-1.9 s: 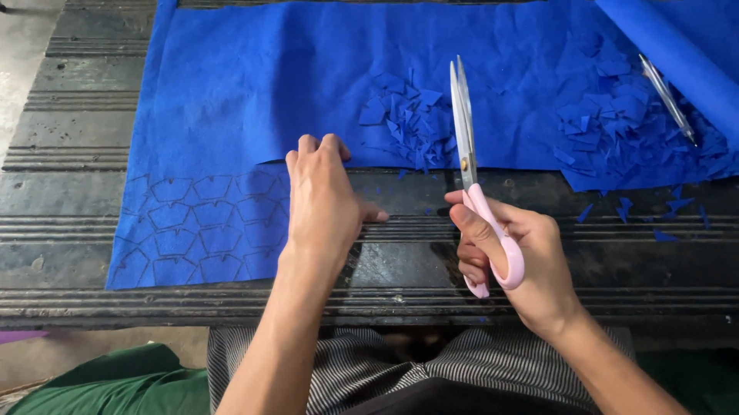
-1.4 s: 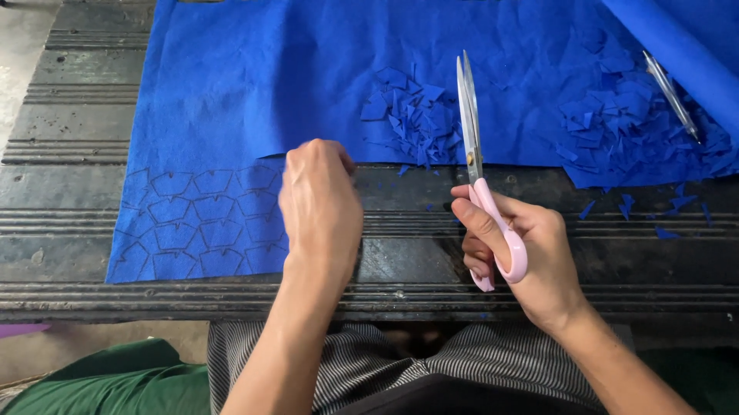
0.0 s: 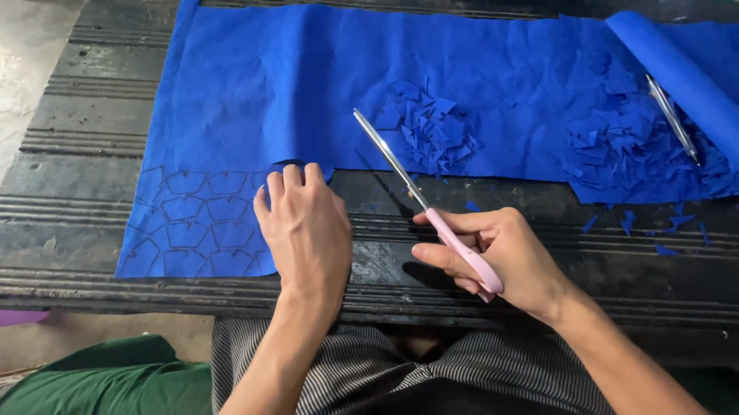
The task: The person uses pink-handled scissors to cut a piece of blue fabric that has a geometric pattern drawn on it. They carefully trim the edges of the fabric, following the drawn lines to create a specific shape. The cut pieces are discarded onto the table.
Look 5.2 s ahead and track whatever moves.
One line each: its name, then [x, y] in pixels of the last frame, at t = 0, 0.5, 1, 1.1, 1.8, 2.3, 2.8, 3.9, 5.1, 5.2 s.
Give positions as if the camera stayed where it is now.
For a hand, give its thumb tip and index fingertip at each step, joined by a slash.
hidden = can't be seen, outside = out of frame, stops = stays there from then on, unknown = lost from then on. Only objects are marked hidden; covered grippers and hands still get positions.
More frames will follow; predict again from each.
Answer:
pink-handled scissors: [427, 207] [416, 208] [412, 206] [409, 198] [372, 165] [351, 161] [319, 167] [308, 167] [298, 171] [288, 171]
blue fabric piece with drawn pattern: [229, 224] [220, 218] [219, 219] [216, 223] [198, 232] [192, 234] [190, 235] [187, 237] [183, 236] [180, 238]
left hand: [321, 192]/[318, 187] [319, 193]/[315, 192] [317, 200]/[313, 197] [310, 201]/[307, 200] [294, 209]/[291, 211] [284, 207]/[278, 206] [283, 206]/[277, 205] [280, 208]/[277, 206] [271, 200]/[268, 196] [268, 202]/[266, 197]
right hand: [417, 254]/[409, 230] [410, 252]/[402, 228] [411, 253]/[406, 217] [411, 245]/[404, 210] [387, 180]/[404, 193] [365, 163]/[372, 189] [330, 169]/[340, 193] [321, 176]/[336, 189] [299, 181]/[339, 195] [286, 180]/[336, 195]

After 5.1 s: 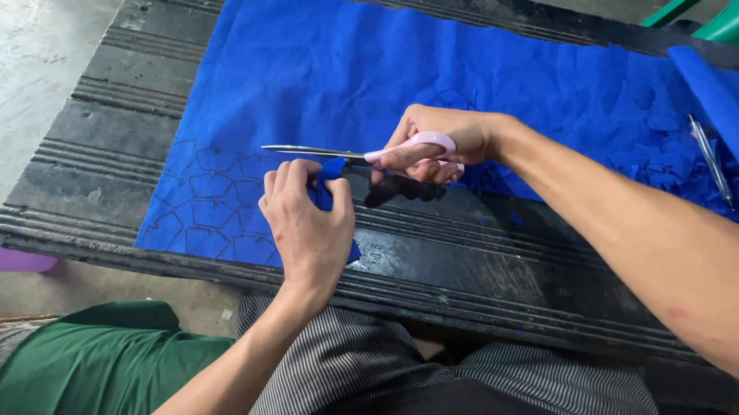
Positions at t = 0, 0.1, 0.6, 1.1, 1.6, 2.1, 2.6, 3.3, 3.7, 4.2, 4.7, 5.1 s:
pink-handled scissors: [364, 157] [355, 156] [343, 155] [334, 156] [327, 158] [320, 159] [306, 157] [291, 158] [283, 149] [269, 144] stops
blue fabric piece with drawn pattern: [244, 206] [242, 208] [238, 208] [236, 209] [236, 211] [235, 211] [231, 208] stops
left hand: [327, 182]/[324, 178] [324, 184]/[323, 179] [320, 180]/[320, 175] [322, 184]/[320, 178] [324, 187]/[320, 181] [327, 185]/[320, 182] [318, 183]/[320, 185] [316, 190]/[316, 187] [314, 189]/[316, 184] [312, 189]/[316, 180] [310, 189]/[313, 192] [310, 191]/[312, 196]
right hand: [366, 167]/[398, 188] [355, 165]/[396, 187] [342, 166]/[389, 182] [331, 168]/[383, 182] [326, 177]/[380, 182] [321, 184]/[372, 185] [305, 172]/[366, 180] [280, 181]/[349, 178] [275, 160]/[346, 169] [264, 158]/[331, 159] [260, 154]/[327, 141] [267, 161]/[329, 143]

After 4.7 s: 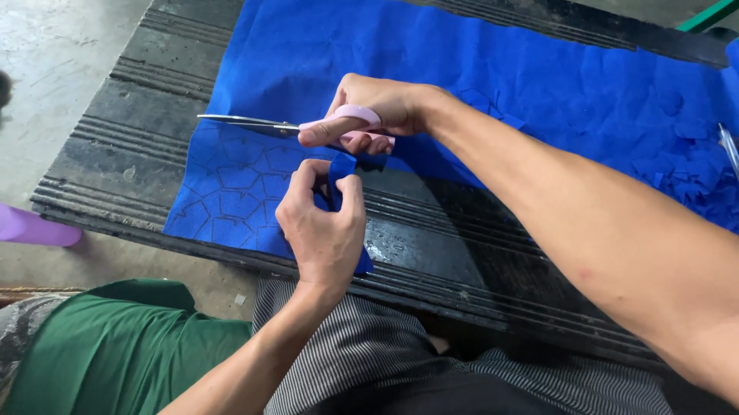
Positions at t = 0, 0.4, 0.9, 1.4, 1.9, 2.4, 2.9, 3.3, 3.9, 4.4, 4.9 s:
pink-handled scissors: [297, 128] [299, 129] [292, 132] [292, 130] [282, 130] [300, 108] [510, 128] [653, 124] [646, 148] [678, 151] [689, 147]
blue fabric piece with drawn pattern: [261, 196] [261, 197] [262, 198] [262, 197] [261, 199] [266, 197] [340, 188] [393, 189] [405, 186] [438, 186] [446, 194]
left hand: [340, 178]/[343, 181] [339, 180]/[342, 185] [340, 183]/[343, 176] [340, 182]/[342, 174] [338, 184]/[342, 177] [341, 179]/[344, 182] [428, 165]/[425, 157] [460, 146]/[456, 117] [485, 159]/[464, 111] [521, 162]/[503, 113] [526, 160]/[501, 111]
right hand: [295, 141]/[360, 132] [301, 148]/[362, 134] [292, 147]/[356, 147] [295, 157]/[357, 148] [277, 146]/[345, 145] [306, 134]/[332, 147] [488, 182]/[488, 167] [597, 173]/[658, 150] [569, 177]/[667, 151] [603, 184]/[693, 161] [608, 187]/[687, 177]

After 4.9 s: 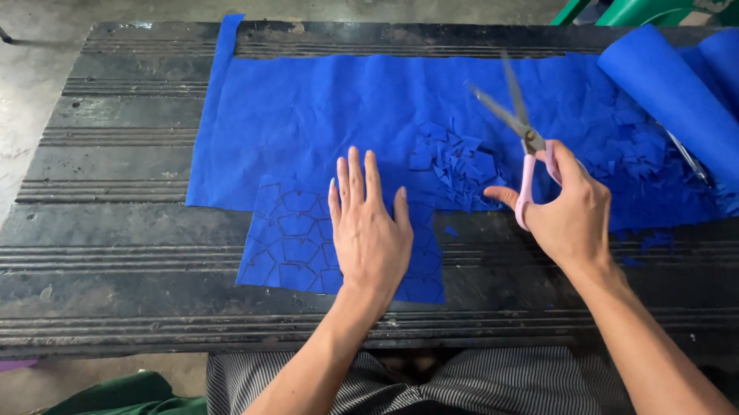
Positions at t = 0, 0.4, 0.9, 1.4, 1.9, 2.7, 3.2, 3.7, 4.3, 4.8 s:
pink-handled scissors: [533, 145] [540, 142] [452, 183] [457, 147] [484, 130] [476, 172] [489, 244] [478, 240] [473, 214] [469, 220]
blue fabric piece with drawn pattern: [339, 237] [341, 239] [345, 238] [379, 211] [391, 184] [389, 186] [380, 183] [374, 181] [374, 159] [368, 163]
left hand: [402, 189]/[368, 152] [390, 220]/[384, 199] [385, 210]/[382, 219] [405, 181]/[403, 168] [444, 234]/[452, 265] [418, 219]/[418, 231] [409, 215]/[414, 222] [407, 220]/[409, 211] [415, 199]/[412, 185] [413, 197]/[407, 183]
right hand: [483, 194]/[542, 171] [511, 189]/[528, 169] [426, 226]/[443, 227] [431, 201]/[444, 165] [450, 179]/[473, 143] [445, 215]/[461, 193] [473, 280]/[462, 269] [454, 276]/[453, 259] [447, 243]/[452, 231] [440, 249]/[448, 262]

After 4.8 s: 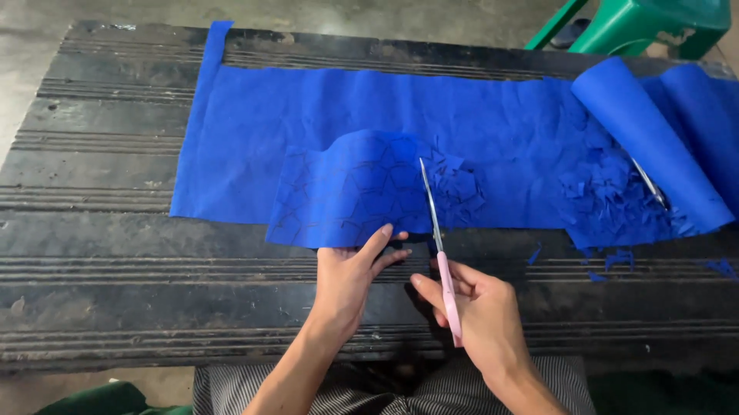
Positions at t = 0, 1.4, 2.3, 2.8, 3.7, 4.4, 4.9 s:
pink-handled scissors: [440, 250] [445, 321] [432, 287] [433, 279] [427, 263] stops
blue fabric piece with drawn pattern: [349, 194] [341, 199] [360, 205] [357, 204] [350, 199] stops
left hand: [390, 227]/[385, 212] [386, 218]/[383, 212] [407, 226]/[402, 228] [406, 224]/[401, 228] [397, 219]/[392, 223] [397, 211]/[390, 217] [396, 213]/[391, 215]
right hand: [413, 277]/[420, 289] [439, 326]/[420, 350] [422, 305]/[400, 312] [420, 299]/[401, 302] [414, 295]/[405, 290] [415, 285]/[406, 286] [413, 281]/[420, 297]

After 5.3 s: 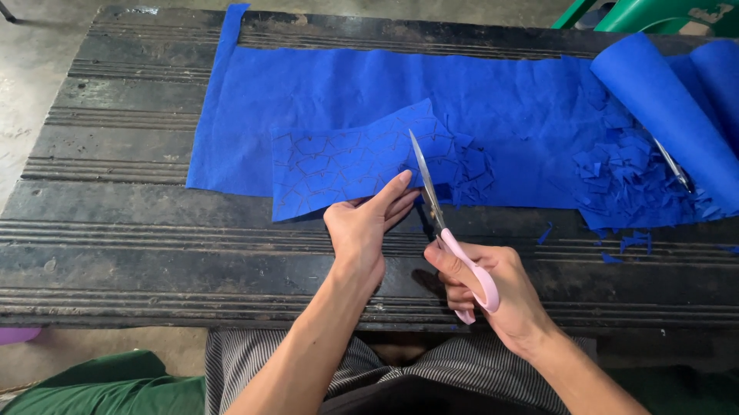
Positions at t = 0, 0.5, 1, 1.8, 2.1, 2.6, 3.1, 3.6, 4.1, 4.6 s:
pink-handled scissors: [443, 228] [447, 230] [452, 232] [448, 233] [443, 231] [441, 230] [446, 232] [452, 233] [455, 246] [458, 246]
right hand: [428, 250]/[444, 274] [434, 255]/[456, 278] [440, 259]/[455, 280] [434, 260]/[452, 279] [425, 257]/[455, 281] [421, 258]/[462, 286] [428, 260]/[442, 280] [435, 263]/[451, 282] [444, 278]/[442, 287] [446, 276]/[459, 294]

